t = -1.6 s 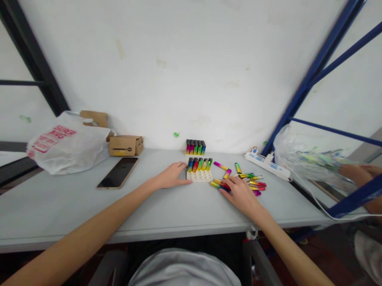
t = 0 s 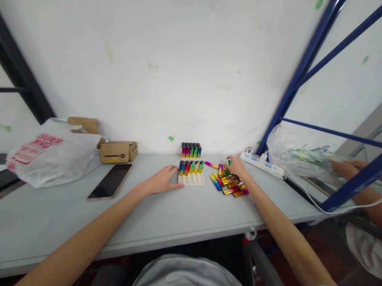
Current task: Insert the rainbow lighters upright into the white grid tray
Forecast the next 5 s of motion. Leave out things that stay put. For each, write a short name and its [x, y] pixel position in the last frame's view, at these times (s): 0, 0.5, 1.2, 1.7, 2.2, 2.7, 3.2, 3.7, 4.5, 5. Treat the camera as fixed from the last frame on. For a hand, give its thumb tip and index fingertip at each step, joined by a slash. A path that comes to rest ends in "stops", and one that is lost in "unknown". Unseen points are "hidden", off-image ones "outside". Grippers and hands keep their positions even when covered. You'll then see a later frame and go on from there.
green-gold lighter: [229, 162] [218, 153] [207, 167] [201, 165] [196, 167] [192, 168] stops
magenta-gold lighter: [211, 165] [211, 165] [211, 165] [211, 165] [211, 165] [211, 165] [209, 165] [208, 165] [214, 156] [208, 166]
right hand: [225, 164]/[227, 159] [210, 152]/[211, 155] [199, 164]/[207, 173] [196, 165]/[199, 171] [193, 169]/[195, 172] [191, 170]/[195, 174] [200, 161]/[203, 169] [211, 165]/[209, 165] [208, 154]/[212, 160] [208, 155]/[208, 170]

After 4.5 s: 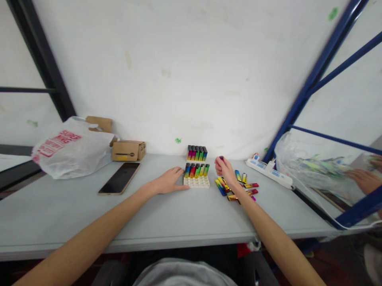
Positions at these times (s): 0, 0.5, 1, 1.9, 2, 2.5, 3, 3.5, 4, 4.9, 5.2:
magenta-gold lighter: [221, 160] [215, 170] [215, 166] [206, 171] stops
magenta-gold lighter: [225, 173] [225, 173] [225, 173] [225, 173] [225, 173] [225, 173] [225, 173] [220, 166] [224, 163] [218, 165] [213, 167]
right hand: [215, 158]/[218, 164] [214, 158]/[214, 173] [217, 157]/[209, 167] [203, 170]/[203, 170] [202, 171]/[203, 171] [212, 162]/[211, 161] [227, 165]/[227, 163] [220, 168]/[217, 167] [215, 161]/[217, 167] [210, 163]/[212, 169] [208, 167]/[212, 175]

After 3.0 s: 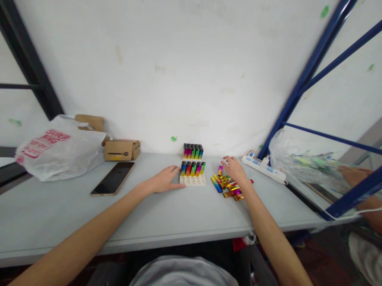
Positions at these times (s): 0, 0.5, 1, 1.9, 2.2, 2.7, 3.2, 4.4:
magenta-gold lighter: [220, 170] [216, 164] [218, 161] [212, 162] [208, 165] [207, 168] stops
right hand: [222, 163]/[222, 161] [216, 166]/[213, 165] [211, 159]/[213, 165] [206, 161]/[208, 167] [204, 165]/[208, 173] [204, 168]/[206, 172] [202, 171]/[204, 171] [232, 169]/[233, 167]

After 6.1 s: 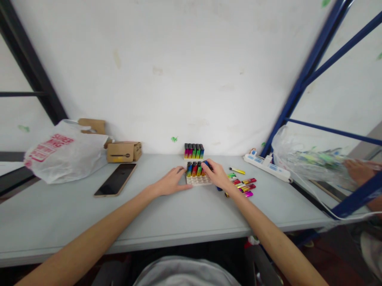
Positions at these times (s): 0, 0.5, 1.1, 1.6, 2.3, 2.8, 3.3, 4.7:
blue-gold lighter: [208, 165] [195, 171] [190, 173] [190, 171] [190, 171] [190, 171] [190, 171] hidden
silver-gold lighter: [238, 170] [238, 170] [238, 170] [234, 169] [216, 161] [210, 166] [203, 173] [190, 173]
right hand: [201, 163]/[205, 171] [192, 172]/[197, 178] [189, 176]/[195, 181] [233, 169]/[232, 170] [211, 159]/[214, 165] [205, 164]/[211, 172] [200, 169]/[204, 175] [217, 163]/[217, 168]

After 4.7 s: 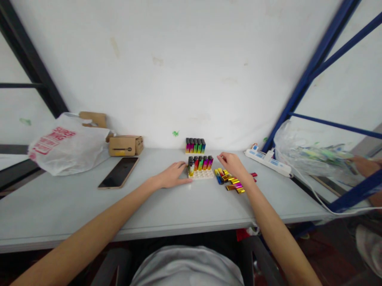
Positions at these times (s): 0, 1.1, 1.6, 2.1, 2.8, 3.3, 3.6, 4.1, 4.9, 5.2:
green-gold lighter: hidden [225, 152] [219, 157] [213, 160] [206, 165] [195, 169] [193, 170] [192, 171] stops
right hand: [218, 157]/[218, 162] [225, 148]/[227, 153] [217, 150]/[213, 154] unknown

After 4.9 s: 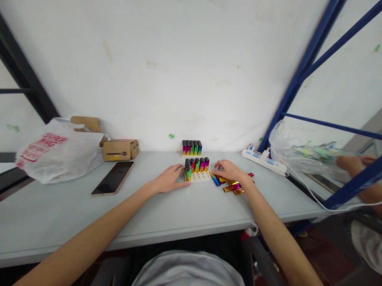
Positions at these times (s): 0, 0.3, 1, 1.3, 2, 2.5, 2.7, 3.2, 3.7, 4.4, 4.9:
red-gold lighter: [220, 178] [220, 178] [218, 152] [221, 154] [210, 164] [209, 166] [207, 164] [202, 166] [194, 169] stops
blue-gold lighter: [215, 180] [215, 180] [215, 180] [215, 180] hidden hidden hidden hidden hidden [215, 179] [218, 159]
right hand: [213, 171]/[216, 169] [212, 173]/[213, 173] [219, 153]/[224, 154] [215, 153]/[215, 154] [203, 161]/[210, 171] [201, 163]/[208, 172] [201, 162]/[204, 169] [196, 166]/[200, 172] [191, 169]/[194, 172] [211, 176]/[211, 170] [214, 157]/[212, 156]

